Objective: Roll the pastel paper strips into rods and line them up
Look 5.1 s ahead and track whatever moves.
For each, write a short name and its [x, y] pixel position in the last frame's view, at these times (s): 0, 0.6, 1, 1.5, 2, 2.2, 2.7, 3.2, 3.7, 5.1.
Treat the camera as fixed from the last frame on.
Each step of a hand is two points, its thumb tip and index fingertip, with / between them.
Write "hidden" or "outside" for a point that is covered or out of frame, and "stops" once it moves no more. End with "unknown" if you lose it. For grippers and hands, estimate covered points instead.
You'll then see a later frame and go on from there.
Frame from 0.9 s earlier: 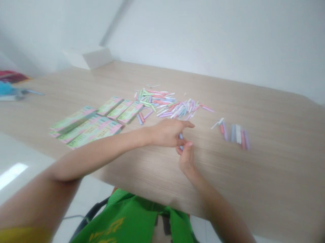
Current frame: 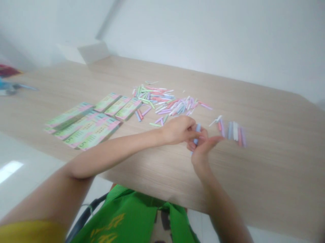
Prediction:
light blue pen-like rod: [197, 137] [207, 143] [201, 145] [197, 136] [193, 136] [195, 136] [195, 137] [193, 138] [193, 147] [189, 140]
left hand: [202, 136]/[191, 137] [189, 131]/[192, 128] [190, 151]/[189, 160] [179, 138]/[182, 138] [176, 133]/[179, 136] [176, 133]/[180, 133] [176, 134]/[180, 134] [173, 138]/[176, 134] [179, 137]/[180, 149] [177, 141]/[181, 139]

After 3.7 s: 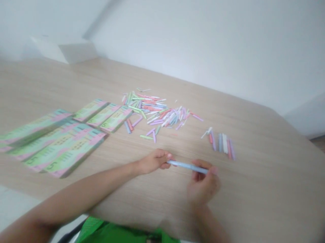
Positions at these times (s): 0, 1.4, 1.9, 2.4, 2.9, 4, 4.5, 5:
light blue pen-like rod: [189, 167] [183, 156] [177, 159] [178, 158] [169, 161] [174, 155] [180, 153] [181, 155]
left hand: [174, 155]/[174, 167] [171, 157]/[174, 155] [170, 170]/[167, 169] [169, 160]/[167, 168] [166, 151]/[164, 171] [167, 146]/[167, 162] [170, 160]/[172, 164] [170, 157]/[173, 158]
right hand: [214, 166]/[196, 163] [191, 148]/[187, 155] [183, 150]/[180, 158] [182, 151]/[178, 157] [178, 151]/[174, 158] [184, 150]/[180, 155] [184, 150]/[181, 155] [186, 150]/[183, 155]

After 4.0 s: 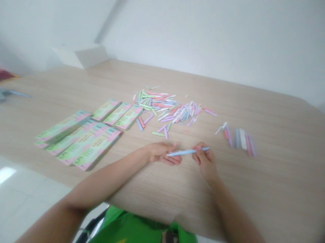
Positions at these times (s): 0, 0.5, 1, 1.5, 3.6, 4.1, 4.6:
light blue pen-like rod: [188, 152] [194, 150] [194, 152] [194, 154] hidden [257, 148] [257, 148]
left hand: [180, 143]/[181, 159] [183, 156]/[185, 161] [184, 153]/[186, 155] [182, 160]/[178, 163] [176, 142]/[180, 140] [157, 112]/[159, 112] [171, 112]/[171, 113]

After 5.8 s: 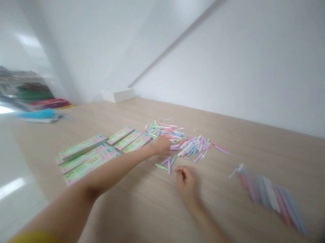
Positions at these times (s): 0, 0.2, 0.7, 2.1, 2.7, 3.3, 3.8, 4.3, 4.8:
lilac tube: hidden [178, 158] [190, 171] [183, 169] [183, 171] [183, 173] [181, 175] [183, 172] [180, 170]
left hand: [170, 152]/[166, 149] [174, 165]/[171, 163] [174, 174]/[174, 168] [172, 168]/[174, 171] [174, 173]/[177, 173] [180, 179]/[173, 176] [156, 140]/[157, 137] [153, 139]/[153, 140] [166, 180]/[170, 183]
right hand: [179, 171]/[176, 170] [181, 169]/[178, 163] [189, 168]/[187, 170] [186, 165]/[184, 170] [185, 166]/[184, 173] [183, 167]/[184, 171] [181, 168]/[181, 173] [184, 166]/[183, 170] [181, 165]/[182, 172]

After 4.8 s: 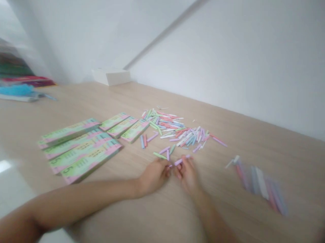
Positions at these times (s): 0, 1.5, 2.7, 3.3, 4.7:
lilac tube: [181, 161] [173, 168] hidden [182, 170] [180, 164]
short lilac tube piece: [170, 167] [169, 171] [161, 165] [165, 153] hidden
left hand: [166, 170]/[170, 172] [175, 177]/[168, 170] [166, 171]/[161, 168] [171, 150]/[167, 144] [172, 136]/[171, 134]
right hand: [183, 155]/[183, 162] [177, 160]/[176, 171] [171, 174]/[173, 165] [179, 169]/[175, 176] [180, 168]/[176, 170]

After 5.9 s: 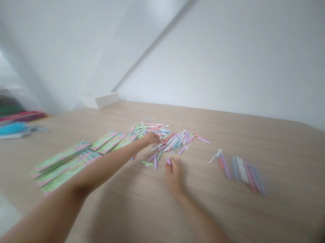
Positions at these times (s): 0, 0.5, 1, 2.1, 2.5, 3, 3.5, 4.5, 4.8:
lilac tube: [169, 162] [171, 161] [169, 164] [165, 167] [166, 167] [163, 168] [167, 170] [185, 156] [186, 156]
thin white stick: hidden hidden [157, 153] [157, 164] [161, 161] [162, 161] [167, 164] [186, 153] [185, 153]
left hand: [163, 142]/[159, 143] [166, 137]/[160, 140] [159, 150]/[159, 156] [156, 165]/[159, 162] [162, 157]/[160, 162] [162, 156]/[163, 160] [169, 160]/[165, 164] [143, 143]/[147, 142] [153, 141]/[156, 141]
right hand: [170, 165]/[166, 167] [171, 162]/[168, 166] [169, 164]/[168, 171] [165, 170]/[163, 174] [167, 169]/[164, 174] [162, 170]/[158, 172] [171, 163]/[165, 172] [189, 156]/[183, 161] [189, 156]/[185, 161]

